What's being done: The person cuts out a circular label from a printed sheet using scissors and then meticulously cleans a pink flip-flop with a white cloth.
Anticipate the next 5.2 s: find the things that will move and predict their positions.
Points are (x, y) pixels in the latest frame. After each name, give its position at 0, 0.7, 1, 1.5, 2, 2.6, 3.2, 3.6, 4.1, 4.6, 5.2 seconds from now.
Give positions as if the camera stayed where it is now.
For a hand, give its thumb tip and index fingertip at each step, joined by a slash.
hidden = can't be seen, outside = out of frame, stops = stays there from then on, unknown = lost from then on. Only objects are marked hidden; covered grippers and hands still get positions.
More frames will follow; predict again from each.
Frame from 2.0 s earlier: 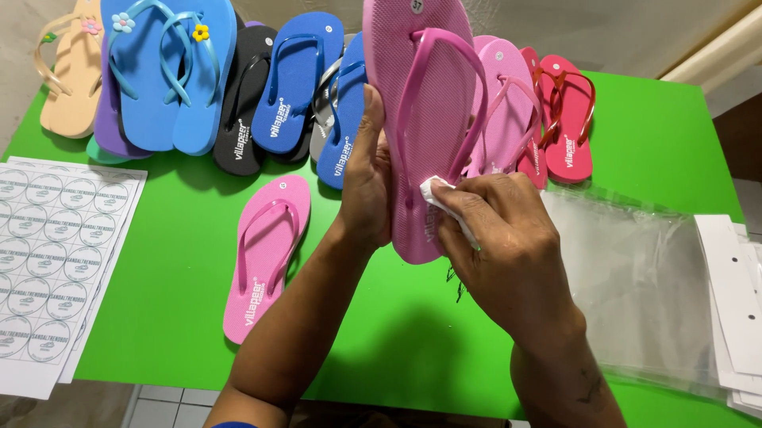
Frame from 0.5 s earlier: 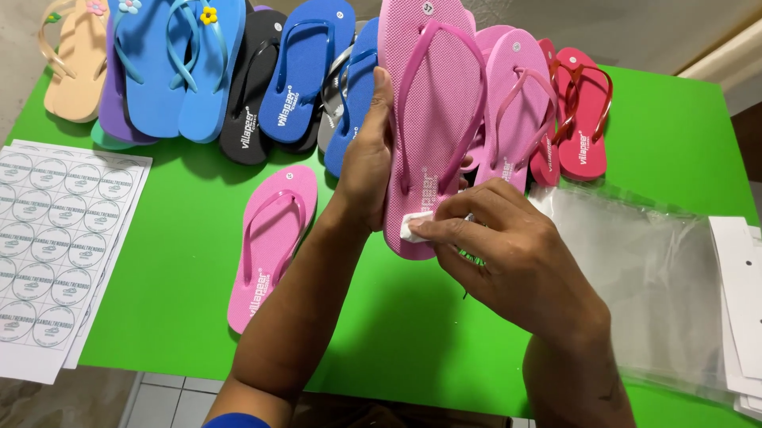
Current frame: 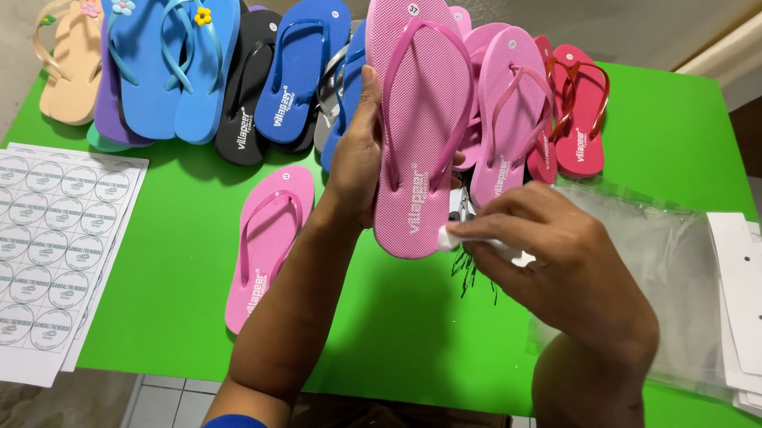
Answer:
pink flip-flop: (419, 119) (415, 118) (416, 119) (453, 128) (439, 133) (410, 118) (465, 177) (473, 199) (448, 160) (426, 126) (362, 102)
small white cloth: (452, 238) (421, 204) (457, 221) (456, 233) (459, 165) (450, 196) (612, 125) (604, 115) (547, 122) (480, 148) (439, 191)
left hand: (368, 73)/(453, 87) (397, 72)/(438, 59) (382, 80)/(399, 58) (480, 152)/(461, 115) (431, 142)/(441, 139) (401, 118)/(401, 122) (453, 224)/(473, 201) (460, 241)/(462, 221) (454, 176)/(457, 161) (430, 130)/(442, 132) (362, 79)/(399, 62)
right hand: (464, 249)/(451, 232) (435, 211)/(432, 193) (471, 238)/(465, 211) (467, 245)/(461, 204) (468, 172)/(464, 151) (462, 207)/(456, 184) (624, 130)/(640, 115) (620, 129)/(618, 102) (553, 148)/(558, 110) (473, 167)/(485, 137) (440, 214)/(441, 189)

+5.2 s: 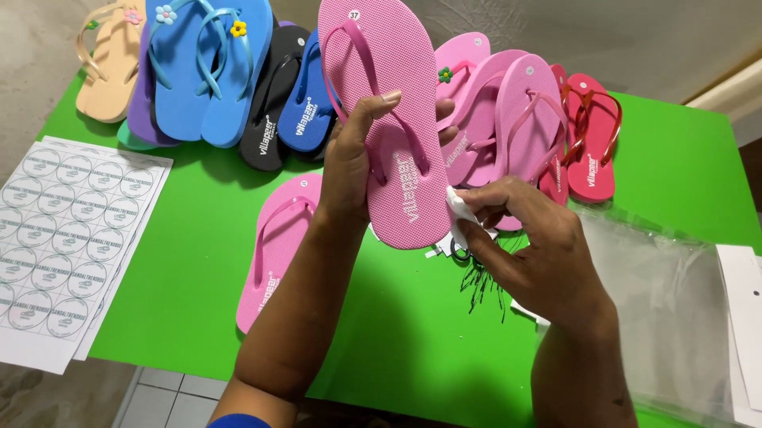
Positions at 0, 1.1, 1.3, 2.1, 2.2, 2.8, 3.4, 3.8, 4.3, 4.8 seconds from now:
pink flip-flop: (391, 119) (506, 210) (498, 206) (473, 170) (470, 169) (420, 138) (404, 131) (410, 141) (446, 192) (420, 352)
small white cloth: (460, 207) (609, 143) (605, 143) (470, 205) (466, 214) (429, 267) (432, 292) (462, 307) (526, 295) (526, 295)
left hand: (394, 98)/(427, 83) (536, 182)/(530, 159) (513, 164)/(517, 152) (468, 137)/(459, 120) (464, 135)/(455, 116) (417, 98)/(458, 99) (358, 75)/(457, 93) (361, 91)/(417, 82) (405, 152)/(427, 154) (377, 329)/(403, 316)
right hand: (458, 229)/(462, 205) (610, 139)/(613, 120) (606, 141)/(610, 124) (469, 220)/(462, 195) (464, 232)/(455, 206) (443, 282)/(415, 272) (438, 307)/(419, 293) (470, 324)/(463, 304) (573, 317)/(591, 298) (454, 367)/(456, 335)

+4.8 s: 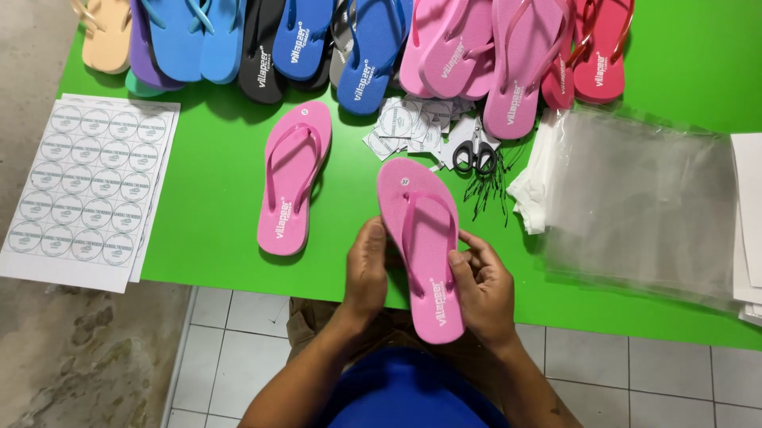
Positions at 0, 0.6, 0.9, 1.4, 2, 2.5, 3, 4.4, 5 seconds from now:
pink flip-flop: (424, 247) (394, 197) stops
pink flip-flop: (293, 178) (323, 203) (328, 205) stops
thin black tag string: hidden hidden hidden hidden hidden hidden hidden (582, 113) (415, 239)
left hand: (380, 224)/(405, 216) (347, 222)/(295, 183) (348, 220)/(300, 189) (337, 235)/(317, 196) (348, 235)/(337, 203) (346, 240)/(329, 199) (341, 233)/(317, 195) (437, 305)/(438, 293) (392, 210)/(405, 205)
right hand: (455, 257)/(458, 232) (416, 205)/(425, 181) (403, 206)/(419, 186) (390, 219)/(409, 181) (385, 228)/(397, 198) (393, 223)/(409, 187) (500, 176)/(516, 180) (601, 125)/(599, 138) (429, 250)/(434, 252)

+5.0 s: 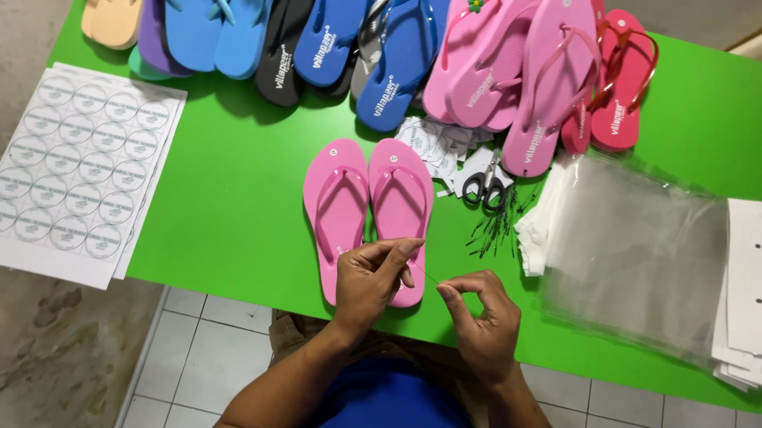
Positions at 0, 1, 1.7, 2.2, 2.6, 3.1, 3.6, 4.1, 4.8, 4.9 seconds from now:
thin black tag string: (429, 276) (400, 232) (412, 246) (400, 257) (407, 252) (408, 245) (409, 238) (399, 221) (386, 196) (386, 192)
left hand: (410, 244)/(422, 238) (342, 223)/(334, 198) (393, 291)/(369, 285) (398, 280)/(382, 281) (399, 257)/(382, 254) (413, 242)/(395, 244) (368, 228)/(361, 216) (366, 213)/(359, 195) (377, 197)/(374, 197) (384, 193)/(379, 189)
right hand: (442, 289)/(445, 290) (425, 224)/(416, 235) (428, 246)/(421, 246) (405, 267)/(403, 263) (425, 256)/(418, 255) (434, 261)/(434, 248) (409, 248)/(410, 246) (380, 203)/(385, 211) (394, 196)/(399, 193) (393, 193)/(397, 191)

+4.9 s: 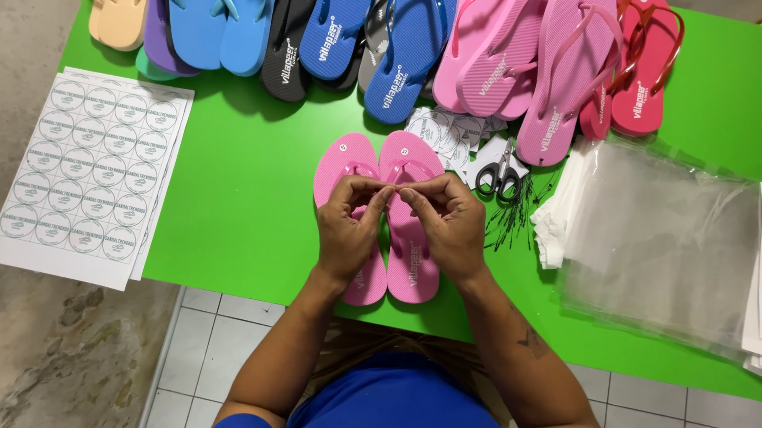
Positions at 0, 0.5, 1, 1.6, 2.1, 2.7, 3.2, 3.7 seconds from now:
left hand: (391, 189)/(387, 186) (370, 188)/(370, 173) (381, 190)/(374, 182) (383, 191)/(382, 187) (383, 192)/(383, 190) (388, 194)/(388, 192) (390, 192)/(389, 192) (396, 194)/(394, 194)

